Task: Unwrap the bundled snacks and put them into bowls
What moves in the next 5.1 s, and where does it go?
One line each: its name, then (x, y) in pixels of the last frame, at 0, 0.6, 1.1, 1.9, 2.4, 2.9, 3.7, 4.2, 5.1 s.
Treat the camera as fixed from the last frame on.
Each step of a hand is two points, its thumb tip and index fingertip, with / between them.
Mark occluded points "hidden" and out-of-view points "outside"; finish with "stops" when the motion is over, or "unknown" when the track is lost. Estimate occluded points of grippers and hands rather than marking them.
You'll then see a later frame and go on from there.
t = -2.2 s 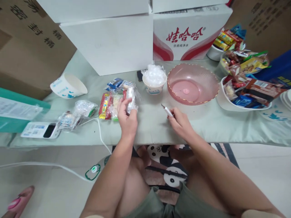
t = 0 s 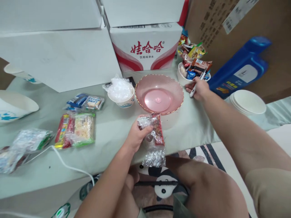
paper cup stuffed with plastic wrap: (121, 94) (120, 96) (123, 61) (200, 84) (198, 75) (200, 78) stops
white utility knife: (196, 87) (132, 91) (139, 80) (196, 89) hidden hidden (151, 147) (157, 131) (143, 127)
bundle of red and white snack packets: (153, 128) (114, 121) (106, 128) (125, 124) (127, 124) (129, 129) (135, 128) (145, 126) (138, 122)
clear plastic wrap sheet: (153, 143) (116, 132) (108, 140) (126, 136) (126, 136) (127, 143) (133, 131) (143, 130) (136, 124)
white bowl full of snacks: (193, 73) (188, 68) stops
left hand: (155, 126)/(149, 118) (105, 118)/(105, 119) (91, 124)/(95, 124) (114, 120)/(117, 119) (119, 120)/(120, 118) (127, 121)/(125, 118) (134, 124)/(125, 112) (149, 144)/(144, 127) (140, 133)/(138, 128)
right hand: (193, 80)/(193, 79) (135, 99)/(133, 97) (136, 83)/(134, 80) (199, 93)/(199, 90) (195, 83)/(196, 81) unknown

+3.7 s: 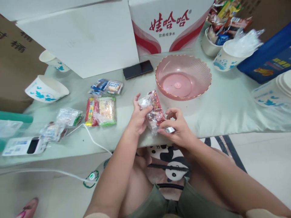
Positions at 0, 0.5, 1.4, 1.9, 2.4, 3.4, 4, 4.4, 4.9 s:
white utility knife: (170, 130) (176, 114) (163, 109) (177, 112) (191, 111) stops
bundle of red and white snack packets: (153, 110) (163, 109) (156, 104) (142, 103) (165, 120) (162, 122) (158, 133) (158, 127) (157, 126)
clear plastic wrap sheet: (152, 113) (163, 113) (156, 106) (143, 105) (167, 123) (156, 117) (157, 113) (150, 111) (149, 119)
left hand: (154, 106)/(143, 94) (169, 126)/(163, 109) (158, 115)/(156, 110) (147, 105)/(134, 98) (158, 118)/(156, 112) (139, 102)/(132, 104) (148, 117)/(148, 122) (143, 111)/(144, 117) (145, 109)/(145, 116)
right hand: (159, 130)/(157, 129) (167, 116)/(170, 120) (165, 115)/(167, 115) (181, 115)/(179, 112) (177, 126)/(173, 118) (184, 123)/(175, 122) (157, 125)/(161, 121) (152, 134)/(159, 119) (154, 132)/(160, 117)

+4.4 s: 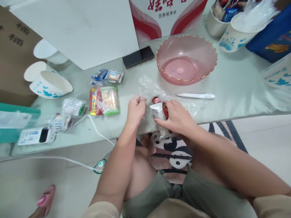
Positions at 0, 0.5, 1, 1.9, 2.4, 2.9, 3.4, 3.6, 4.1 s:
bundle of red and white snack packets: (160, 115) (159, 113) (173, 112) (188, 51) (179, 65) stops
clear plastic wrap sheet: (152, 97) (152, 104) (150, 108) (163, 111) (163, 110) (149, 115) (134, 120) (139, 118) (146, 115)
empty paper cup with blue leaves: (50, 85) (50, 85) (50, 85) (50, 85) (50, 85) (39, 88) outside (91, 45) (142, 67)
left hand: (145, 98)/(146, 103) (147, 93)/(147, 101) (133, 89)/(134, 94) (138, 88)/(139, 94) (130, 83)/(135, 88) unknown
right hand: (155, 119)/(161, 106) (157, 117)/(162, 103) (167, 109)/(166, 101) (176, 52)/(184, 25) (173, 79)/(169, 74) (51, 92)/(45, 94) (3, 75)/outside (89, 64)/(68, 46) (148, 124)/(145, 95)

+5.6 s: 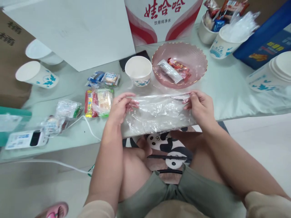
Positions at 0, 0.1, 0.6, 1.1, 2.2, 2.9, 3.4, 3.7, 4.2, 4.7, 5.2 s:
clear plastic wrap sheet: (159, 113) (160, 113) (168, 113) (161, 114) (166, 107) (168, 110) (160, 117) (163, 110) (163, 107) (164, 109) (159, 107)
left hand: (133, 100)/(135, 97) (132, 101)/(133, 97) (131, 106)/(132, 103) (138, 94)/(134, 101) (156, 106)/(158, 96) (156, 102)/(155, 97) (149, 94)/(151, 104) (155, 111)/(151, 98) (155, 105)/(155, 101) (153, 107)/(150, 101) (149, 102)/(151, 96)
right hand: (188, 92)/(184, 95) (191, 90)/(187, 91) (195, 106)/(196, 115) (193, 107)/(187, 111) (174, 105)/(178, 106) (182, 99)/(182, 98) (180, 113)/(175, 118) (175, 107)/(179, 96) (170, 108)/(170, 104) (182, 108)/(177, 111) (167, 115)/(165, 115)

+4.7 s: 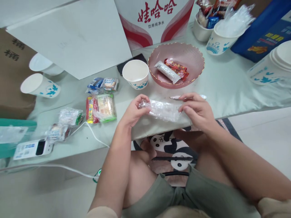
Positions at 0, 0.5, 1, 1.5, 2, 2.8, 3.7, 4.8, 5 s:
white utility knife: (186, 97) (186, 97) (186, 97) (186, 97) (186, 97) hidden (182, 102) (204, 106) (189, 100)
clear plastic wrap sheet: (164, 110) (158, 108) (166, 108) (165, 94) (133, 77) hidden hidden hidden hidden
plastic-wrapped small cracker bundle: (110, 84) (110, 84) (110, 84) (110, 84) (110, 84) (137, 87) (153, 99) (161, 104) (165, 113)
left hand: (152, 109)/(149, 103) (148, 104)/(149, 98) (166, 112)/(165, 111) (151, 101)/(149, 100) (138, 99)/(139, 102) (141, 116)/(146, 98) (156, 102)/(147, 96) (156, 108)/(157, 105) (163, 115)/(166, 112)
right hand: (181, 108)/(177, 111) (167, 116)/(165, 116) (168, 114)/(170, 103) (168, 97)/(170, 96) (126, 74)/(124, 75) (123, 90)/(122, 84) (182, 109)/(182, 107) (184, 107)/(179, 96) (172, 111)/(161, 102)

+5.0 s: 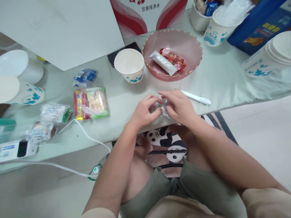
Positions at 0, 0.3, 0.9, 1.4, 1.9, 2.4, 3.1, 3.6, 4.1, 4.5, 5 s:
plastic-wrapped small cracker bundle: (161, 107) (167, 106) (171, 102) (164, 97) (164, 103) (167, 102) (153, 102) (153, 99) (149, 101) (157, 97) (159, 100)
left hand: (160, 109)/(163, 106) (169, 112)/(167, 103) (162, 101)/(161, 101) (136, 95)/(131, 96) (146, 99)/(147, 101) (152, 98)/(149, 96) (129, 92)/(130, 99) (126, 88)/(128, 93) (139, 98)/(139, 101) (138, 102)/(143, 93) (142, 96)/(148, 79)
right hand: (169, 105)/(157, 96) (176, 101)/(170, 104) (195, 100)/(189, 101) (200, 96)/(195, 96) (181, 98)/(178, 99) (192, 85)/(188, 82) (170, 104)/(165, 104) (189, 100)/(181, 100) (161, 106)/(149, 94) (157, 109)/(154, 84) (158, 96)/(156, 84)

